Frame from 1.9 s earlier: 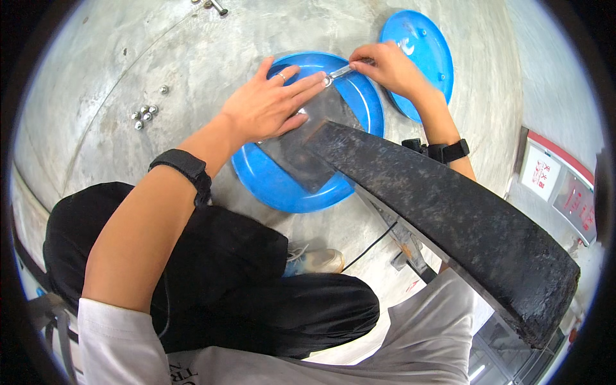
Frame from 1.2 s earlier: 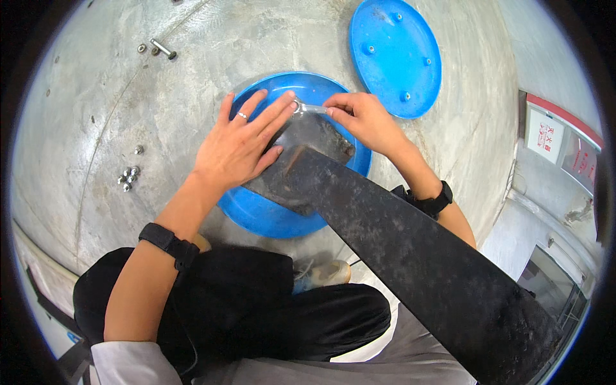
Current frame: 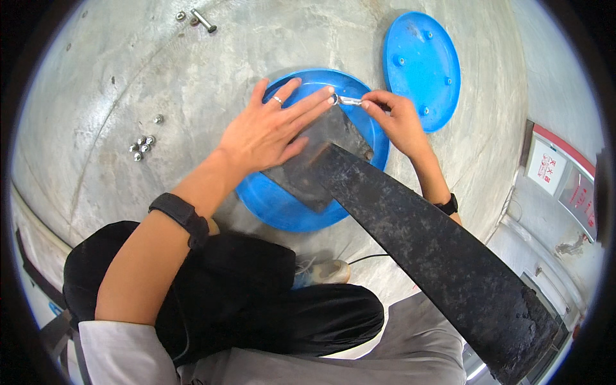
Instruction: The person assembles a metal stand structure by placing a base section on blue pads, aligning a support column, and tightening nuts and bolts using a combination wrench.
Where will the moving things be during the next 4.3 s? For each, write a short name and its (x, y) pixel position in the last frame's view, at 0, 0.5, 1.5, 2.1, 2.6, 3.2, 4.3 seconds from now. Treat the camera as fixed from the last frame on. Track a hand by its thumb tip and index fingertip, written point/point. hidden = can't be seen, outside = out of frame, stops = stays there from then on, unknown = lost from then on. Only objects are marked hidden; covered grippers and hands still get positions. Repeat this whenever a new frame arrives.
silver combination wrench: (372, 104) (365, 113) (364, 121) (366, 109) (371, 85) (362, 120) (373, 105)
right hand: (366, 107)/(367, 105) (362, 113)/(363, 119) (363, 121)/(359, 124) (364, 110)/(365, 112) (369, 88)/(367, 83) (363, 120)/(365, 121) (372, 107)/(374, 108)

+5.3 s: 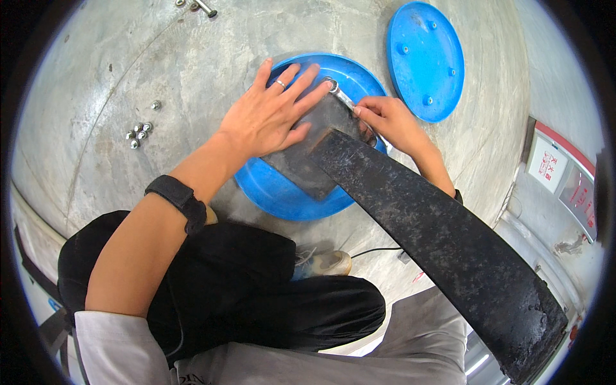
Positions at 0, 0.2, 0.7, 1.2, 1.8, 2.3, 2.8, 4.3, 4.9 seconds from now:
silver combination wrench: (361, 115) (367, 115) (367, 121) (375, 79) (369, 104) (352, 124) (383, 65) (469, 243) (464, 258)
right hand: (358, 111)/(360, 124) (364, 109)/(369, 123) (360, 111)/(360, 129) (366, 83)/(376, 86) (369, 103)/(371, 108) (351, 116)/(352, 134) (381, 68)/(388, 64) (472, 247)/(466, 239) (467, 262)/(461, 253)

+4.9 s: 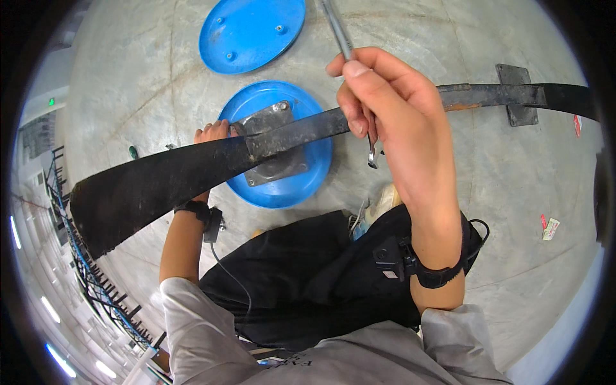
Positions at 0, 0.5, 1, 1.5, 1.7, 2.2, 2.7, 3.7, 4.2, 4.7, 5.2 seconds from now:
silver combination wrench: (353, 69) (329, 77) (289, 104) (337, 108) (356, 111) (351, 108) (351, 114) (378, 112) (341, 104) (333, 104) (303, 81)
left hand: (235, 130)/(225, 131) (235, 129)/(226, 131) (231, 135)/(225, 140) (255, 124)/(250, 122) (253, 122)/(243, 118) (248, 111)/(246, 106) (252, 110)/(250, 109) (270, 110)/(270, 109) (253, 112)/(255, 111) (241, 113)/(242, 111) (218, 159)/(225, 152)
right hand: (358, 65)/(334, 79) (324, 88)/(325, 99) (291, 114)/(290, 117) (337, 95)/(332, 97) (337, 83)/(334, 87) (340, 80)/(338, 89) (334, 83)/(333, 92) (365, 81)/(371, 93) (329, 87)/(326, 90) (318, 92)/(315, 93) (295, 92)/(296, 94)

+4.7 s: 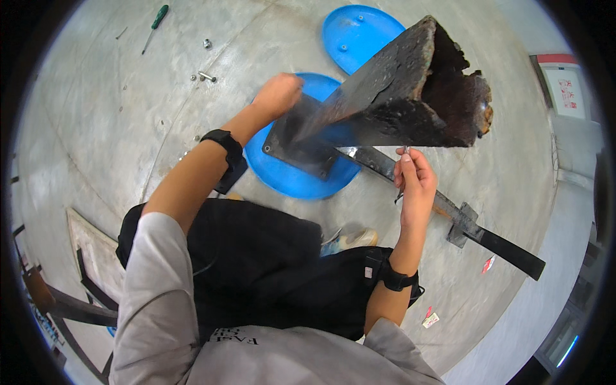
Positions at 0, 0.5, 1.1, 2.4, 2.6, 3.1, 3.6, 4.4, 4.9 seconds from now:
silver combination wrench: (404, 168) (414, 147) (418, 298) (333, 313) (340, 327) (316, 329) (309, 313) (287, 294) (361, 263)
short silver hex bolt: hidden hidden hidden hidden (306, 344) (283, 353) (281, 339) (263, 319) (154, 134)
left hand: (296, 95)/(297, 94) (267, 116)/(275, 116) (265, 111)/(265, 103) (320, 334)/(318, 323) (307, 333)/(309, 328) (290, 320)/(311, 303) (286, 310)/(307, 294) (265, 290)/(273, 279) (166, 130)/(168, 123)
right hand: (404, 156)/(397, 152) (404, 147)/(398, 146) (416, 285)/(416, 284) (323, 326)/(326, 315) (315, 327)/(318, 318) (300, 335)/(300, 328) (292, 319)/(292, 313) (280, 301)/(282, 288) (350, 272)/(352, 262)

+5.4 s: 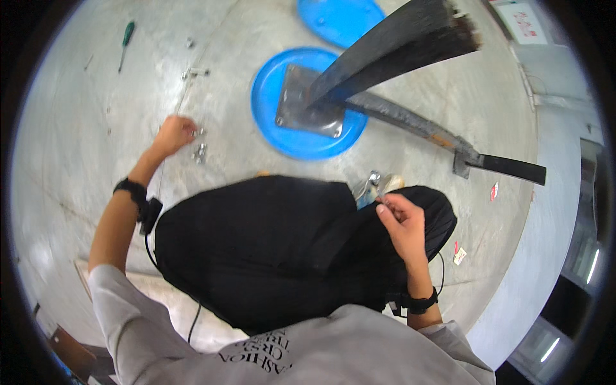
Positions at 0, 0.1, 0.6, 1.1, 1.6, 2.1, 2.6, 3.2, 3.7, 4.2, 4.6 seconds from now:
silver combination wrench: (382, 202) (391, 203) (422, 233) (429, 246) (461, 220) (384, 92) (359, 100) (348, 68) (357, 48) (328, 77) (329, 77)
short silver hex bolt: hidden hidden hidden hidden hidden (386, 80) (351, 82) (342, 86) (338, 86) hidden hidden
left hand: (192, 139)/(193, 130) (189, 140)/(191, 128) (288, 236)/(288, 218) (356, 283)/(357, 268) (352, 145)/(337, 102) (362, 97)/(342, 59) (357, 88)/(352, 68) (356, 91)/(340, 62) (345, 94)/(325, 55) (266, 104)/(243, 97) (279, 109)/(256, 94)
right hand: (382, 209)/(381, 202) (387, 207)/(385, 200) (421, 243)/(420, 229) (429, 253)/(426, 244) (461, 229)/(457, 221) (391, 96)/(389, 99) (362, 101)/(365, 110) (348, 68)/(355, 59) (349, 65)/(355, 64) (334, 91)/(334, 83) (334, 89)/(335, 85)

